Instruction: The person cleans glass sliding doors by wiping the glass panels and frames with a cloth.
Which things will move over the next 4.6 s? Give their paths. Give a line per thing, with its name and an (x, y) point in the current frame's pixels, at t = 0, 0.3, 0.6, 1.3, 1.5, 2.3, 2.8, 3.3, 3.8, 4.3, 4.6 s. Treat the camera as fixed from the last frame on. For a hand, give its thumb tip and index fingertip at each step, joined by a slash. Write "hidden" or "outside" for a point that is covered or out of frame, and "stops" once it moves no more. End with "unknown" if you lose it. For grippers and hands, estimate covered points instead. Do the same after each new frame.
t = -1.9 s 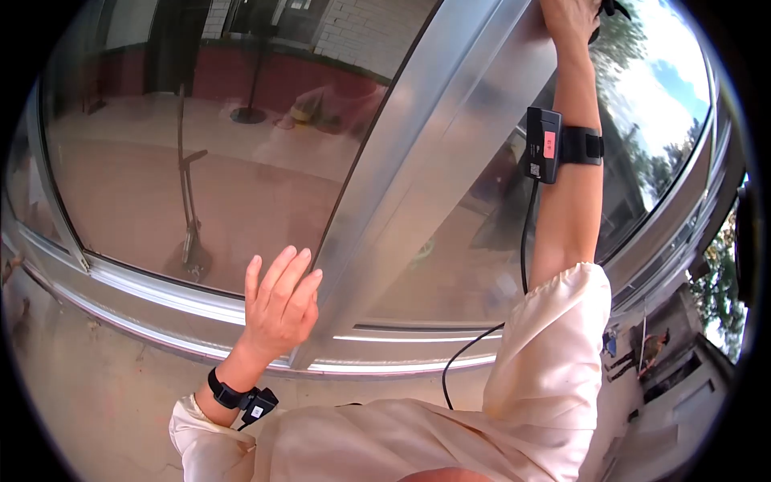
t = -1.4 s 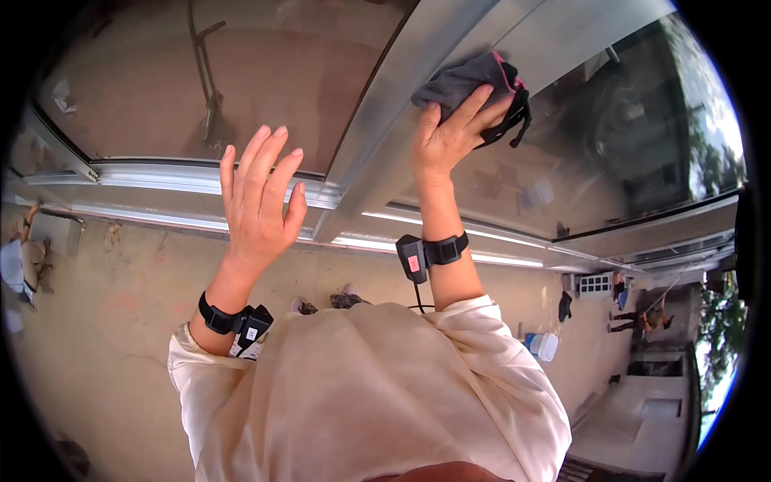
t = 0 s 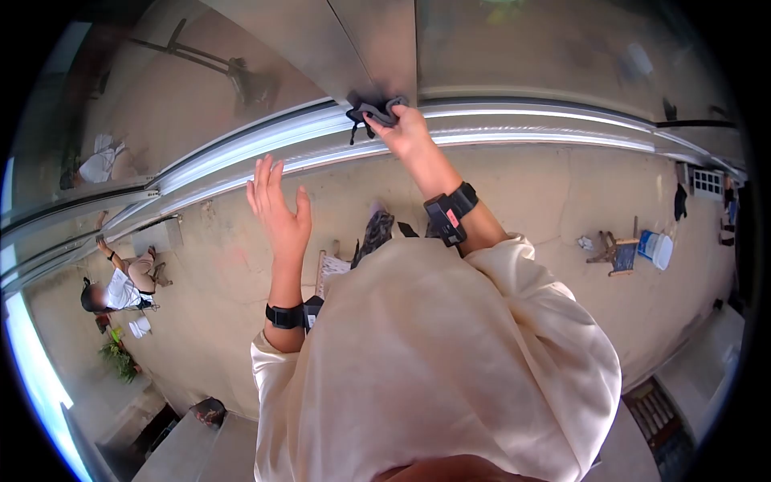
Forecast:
dark gray cleaning cloth with pink trim: (376, 112) (387, 114) (408, 114) (397, 114) (425, 117) (451, 117) (581, 125) (645, 136) (596, 122) (437, 119) (394, 131)
left hand: (298, 188)/(281, 162) (298, 189)/(285, 163) (294, 200)/(281, 173) (328, 203)/(318, 175) (317, 211)/(304, 185) (314, 185)/(305, 160) (440, 180)/(439, 164) (491, 169)/(488, 153) (461, 176)/(462, 160) (339, 221)/(340, 205) (338, 228)/(339, 212)
right hand: (393, 105)/(384, 100) (408, 104)/(401, 98) (418, 107)/(416, 99) (402, 108)/(411, 99) (439, 108)/(441, 103) (465, 105)/(462, 100) (592, 116)/(587, 113) (647, 127)/(644, 123) (599, 116)/(609, 117) (435, 112)/(457, 115) (397, 125)/(417, 119)

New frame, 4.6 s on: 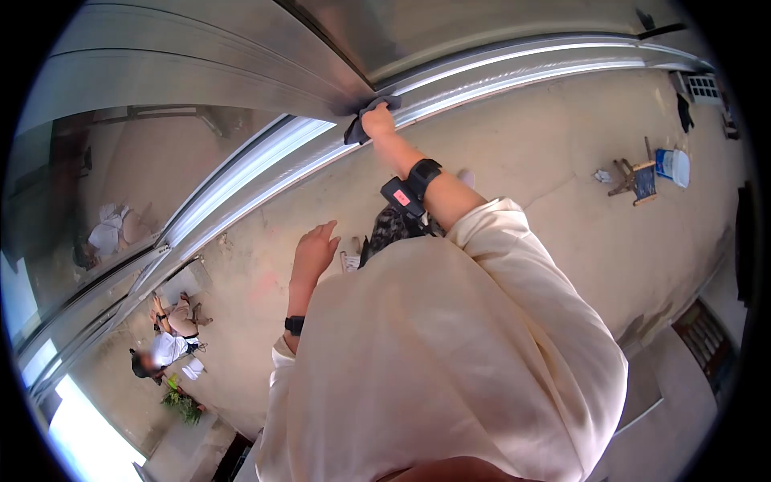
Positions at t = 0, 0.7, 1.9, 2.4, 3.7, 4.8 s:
dark gray cleaning cloth with pink trim: (365, 122) (418, 167) (286, 134) (291, 139) (248, 121) hidden
left hand: (335, 237)/(331, 221) (403, 160)/(415, 156) (277, 137)/(271, 136) (278, 142)/(279, 135) (225, 246)/(225, 233) (196, 234)/(202, 223)
right hand: (365, 115)/(385, 101) (435, 147)/(413, 151) (438, 150)/(430, 151) (369, 153)/(364, 158) (229, 125)/(266, 96) unknown

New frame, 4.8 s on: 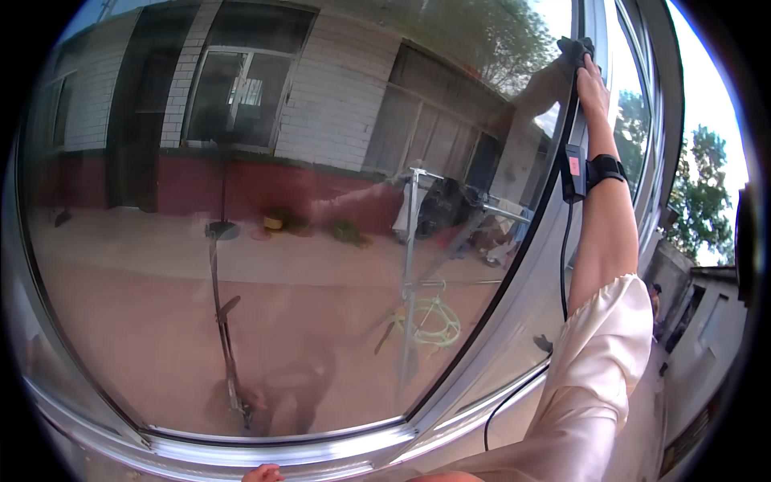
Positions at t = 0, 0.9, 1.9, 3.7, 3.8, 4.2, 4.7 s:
dark gray cleaning cloth with pink trim: (579, 53) hidden (568, 43) hidden hidden (605, 51) outside
left hand: (276, 472)/(278, 467) (203, 423)/(209, 409) unknown

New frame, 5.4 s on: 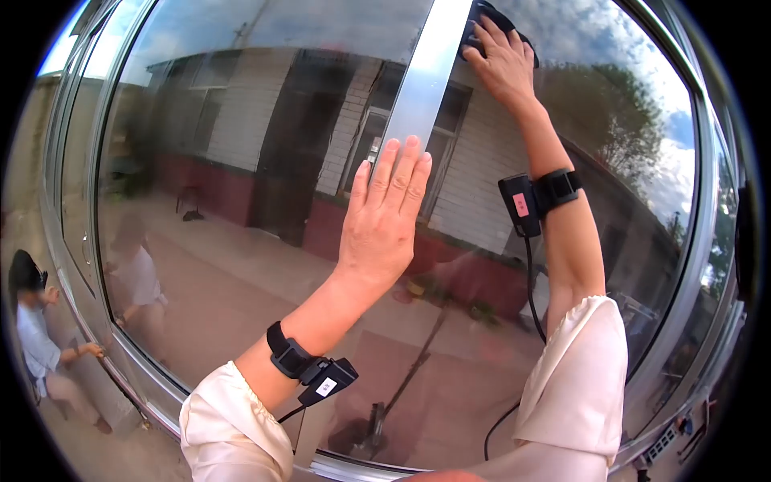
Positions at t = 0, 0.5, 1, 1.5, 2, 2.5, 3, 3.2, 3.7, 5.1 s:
dark gray cleaning cloth with pink trim: (495, 34) (414, 309) (515, 75) (473, 135) (522, 2) outside (460, 18) (451, 88) (358, 340) (312, 440)
left hand: (399, 208)/(424, 157) (410, 209)/(423, 162) (415, 210)/(422, 160) (405, 210)/(423, 160) (395, 209)/(420, 160) unknown
right hand: (465, 56)/(473, 29) (418, 329)/(398, 295) (493, 103)/(496, 65) (460, 171)/(455, 134) outside outside (432, 32)/(455, 13) (425, 116)/(448, 82) (349, 368)/(347, 343) (327, 453)/(320, 448)

